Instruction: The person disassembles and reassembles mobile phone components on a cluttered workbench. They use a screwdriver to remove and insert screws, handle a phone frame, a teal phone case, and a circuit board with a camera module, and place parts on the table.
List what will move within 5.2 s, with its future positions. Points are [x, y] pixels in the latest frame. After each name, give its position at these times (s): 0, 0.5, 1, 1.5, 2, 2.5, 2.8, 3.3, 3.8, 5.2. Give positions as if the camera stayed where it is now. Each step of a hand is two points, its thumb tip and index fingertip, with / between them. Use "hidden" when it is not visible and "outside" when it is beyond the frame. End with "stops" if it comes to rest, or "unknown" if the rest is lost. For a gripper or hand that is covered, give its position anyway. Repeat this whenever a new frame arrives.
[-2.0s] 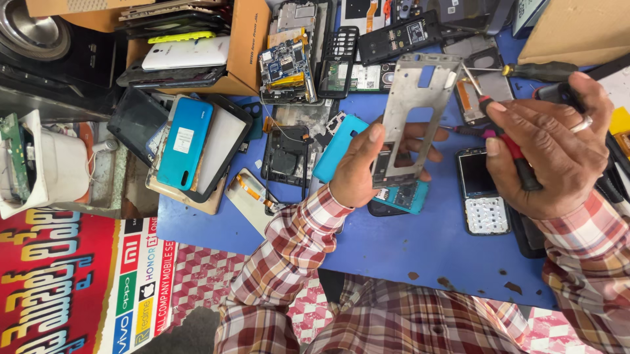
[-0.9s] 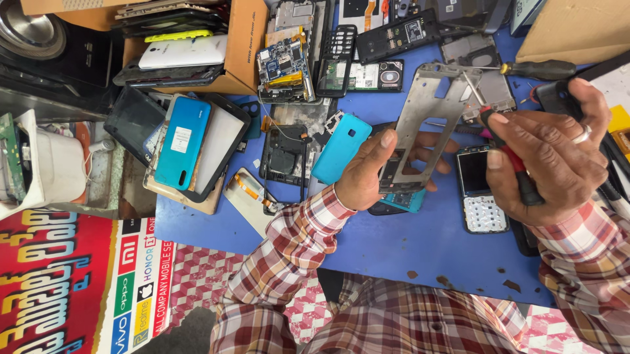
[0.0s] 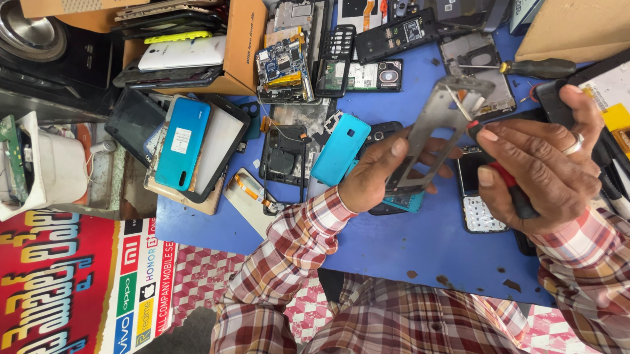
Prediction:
gray metal phone frame: [436, 135] [420, 123] [421, 123] [439, 135] [392, 97] [382, 100] [372, 94] [348, 90] [360, 92] [371, 104]
red and black screwdriver: [500, 169] [513, 159] [515, 157] [501, 171] [420, 223] [463, 190] [472, 180] [455, 187] [453, 183] [452, 181]
left hand: [401, 140]/[446, 130] [377, 133]/[433, 118] [383, 131]/[430, 119] [400, 138]/[446, 134] [344, 117]/[403, 103] [343, 123]/[393, 100] [334, 112]/[376, 84] [317, 104]/[352, 68] [332, 109]/[375, 73] [339, 110]/[378, 76]
right hand: [485, 164]/[484, 140] [500, 150]/[495, 121] [500, 151]/[504, 121] [478, 167]/[483, 140] [408, 222]/[396, 203] [445, 188]/[435, 177] [452, 178]/[444, 169] [440, 175]/[433, 163] [441, 169]/[433, 157] [436, 166]/[434, 152]

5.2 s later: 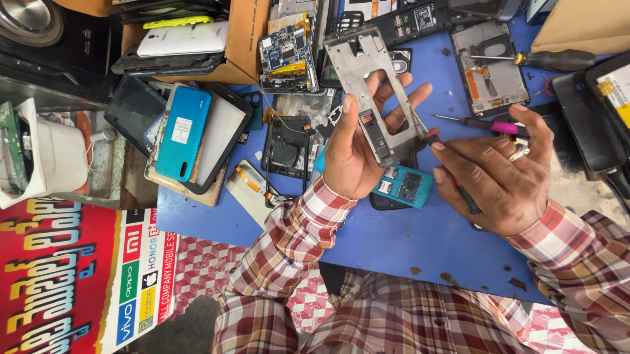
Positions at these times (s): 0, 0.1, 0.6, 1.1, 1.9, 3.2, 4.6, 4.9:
gray metal phone frame: [376, 96] [381, 97] [393, 101] [403, 108] [433, 129] [344, 83] [408, 133] [410, 133]
red and black screwdriver: [455, 177] [457, 176] [462, 172] [480, 169] [502, 154] [449, 181] [488, 152] [489, 152]
left hand: [343, 102]/[384, 68] [349, 102]/[388, 74] [363, 104]/[407, 73] [371, 116]/[420, 85] [412, 153]/[442, 117] [310, 97]/[338, 66] [388, 128]/[396, 82] [390, 131]/[398, 86]
right hand: [439, 162]/[438, 148] [444, 160]/[441, 146] [449, 163]/[447, 144] [464, 158]/[465, 136] [486, 147]/[492, 121] [438, 173]/[432, 156] [474, 147]/[476, 124] [474, 147]/[475, 125]

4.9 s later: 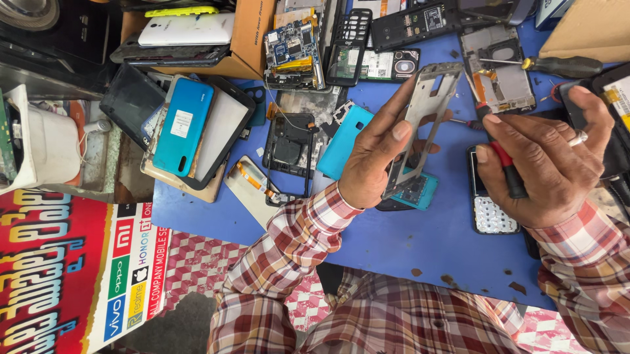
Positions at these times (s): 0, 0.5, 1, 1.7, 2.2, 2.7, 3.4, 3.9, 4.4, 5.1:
gray metal phone frame: [422, 130] [399, 109] [374, 93] [391, 93] [386, 105] [434, 135] [430, 133] [436, 133] [431, 130] [438, 140]
red and black screwdriver: [501, 152] [458, 182] [438, 203] [442, 211] [466, 212] [511, 165] [504, 168] [508, 163] [507, 163] [503, 173]
left hand: [403, 127]/[412, 81] [376, 110]/[384, 66] [349, 112]/[346, 59] [373, 144]/[362, 78] [345, 89]/[372, 54] [404, 116]/[435, 86] [399, 114]/[430, 77] [401, 120]/[429, 84] [397, 116]/[424, 79] [410, 123]/[440, 98]
right hand: [485, 147]/[488, 125] [444, 170]/[443, 154] [422, 192]/[418, 179] [422, 200]/[418, 185] [447, 211]/[444, 196] [491, 161]/[500, 136] [484, 163]/[489, 141] [491, 156]/[490, 137] [488, 156]/[488, 137] [481, 167]/[486, 144]

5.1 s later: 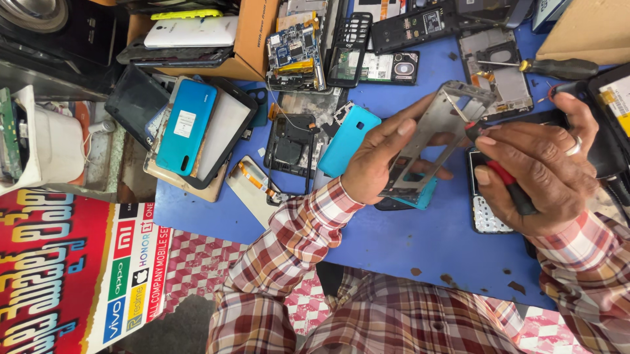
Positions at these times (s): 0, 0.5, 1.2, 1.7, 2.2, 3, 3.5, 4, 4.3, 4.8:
gray metal phone frame: [436, 140] [407, 112] [372, 100] [371, 93] [344, 99] [405, 137] [423, 152] [454, 87] [465, 80] [473, 101]
red and black screwdriver: [500, 171] [430, 221] [424, 225] [434, 217] [452, 201] [531, 143] [517, 134] [530, 112] [543, 111] [547, 101]
left hand: [408, 123]/[437, 99] [367, 102]/[397, 69] [337, 100]/[371, 67] [341, 110]/[367, 67] [299, 94]/[353, 61] [341, 104]/[419, 89] [318, 110]/[420, 82] [195, 126]/[217, 129] [100, 229]/[119, 210] [157, 295]/[157, 299]
right hand: [478, 166]/[483, 143] [414, 211]/[408, 195] [409, 219]/[401, 205] [416, 208]/[411, 197] [433, 188]/[430, 178] [508, 143]/[510, 122] [490, 134]/[489, 134] [513, 113]/[521, 109] [521, 110]/[530, 114] [527, 105]/[526, 100]

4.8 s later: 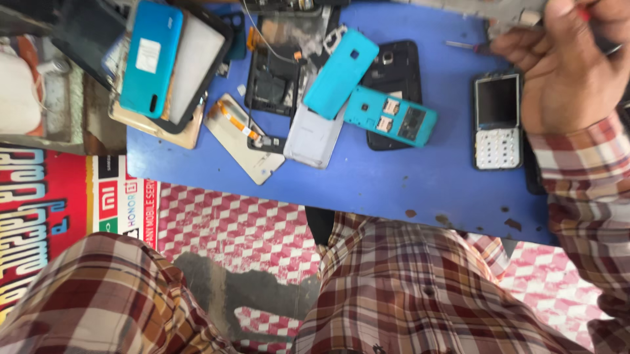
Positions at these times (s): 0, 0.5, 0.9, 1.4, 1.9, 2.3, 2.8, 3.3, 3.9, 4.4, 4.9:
gray metal phone frame: [502, 10] outside outside outside outside stops
red and black screwdriver: [585, 16] [602, 6] [612, 7] [582, 13] [556, 17] stops
teal phone back cover: [341, 74] [341, 74] [341, 74] [359, 49] [335, 12] outside [472, 3] [477, 27] [467, 32] [470, 36] [473, 26]
teal phone body with SIM slots: [390, 116] [390, 116] [390, 116] [390, 116] [390, 116] [450, 63] [527, 6] outside [470, 12] [472, 15] [475, 4]
left hand: [149, 248]/[149, 252] [143, 227]/[138, 229] [84, 183]/[48, 166] [361, 79]/[363, 28] [334, 15]/outside outside outside outside outside [480, 11]/outside [487, 57]/outside
right hand: [561, 21]/[559, 16] outside/[584, 6] outside/[592, 6] [525, 25]/[563, 3] [427, 125]/[436, 61] [454, 101]/[475, 26] [500, 44]/outside [450, 87]/outside [474, 78]/[497, 8] [492, 68]/[490, 19] [481, 83]/[500, 2]

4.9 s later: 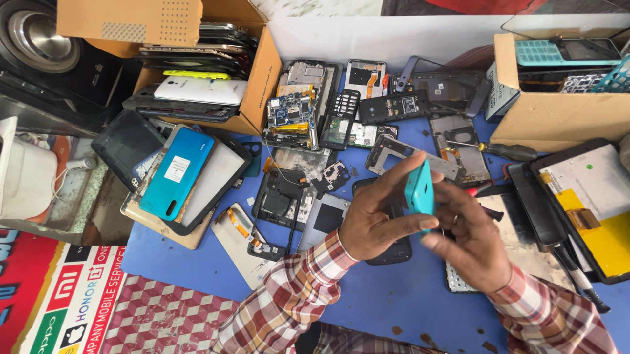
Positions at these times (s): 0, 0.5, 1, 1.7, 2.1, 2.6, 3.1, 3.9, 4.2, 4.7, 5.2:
teal phone back cover: [420, 192] [420, 197] [429, 195] [451, 229] [425, 203] [436, 171] [438, 173] [441, 196] [441, 213] [453, 206] [424, 187]
teal phone body with SIM slots: [420, 192] [420, 198] [429, 195] [453, 228] [427, 203] [438, 171] [439, 173] [443, 196] [443, 213] [454, 207] [425, 196]
left hand: [431, 228]/[419, 161] [430, 241]/[421, 168] [423, 206]/[428, 180] [440, 241]/[449, 210] [415, 196]/[424, 179] [432, 204]/[435, 191] [439, 217]/[435, 168] [435, 227]/[443, 195] [437, 236]/[445, 211] [429, 216]/[421, 164] [402, 186]/[398, 149]
right hand: [430, 234]/[436, 182] [419, 247]/[435, 194] [446, 216]/[474, 174] [462, 234]/[471, 216] [445, 221]/[447, 206] [459, 208]/[447, 196] [463, 208]/[452, 193] [455, 222]/[462, 193] [452, 236]/[462, 211] [472, 217]/[489, 204] [446, 224]/[463, 201]

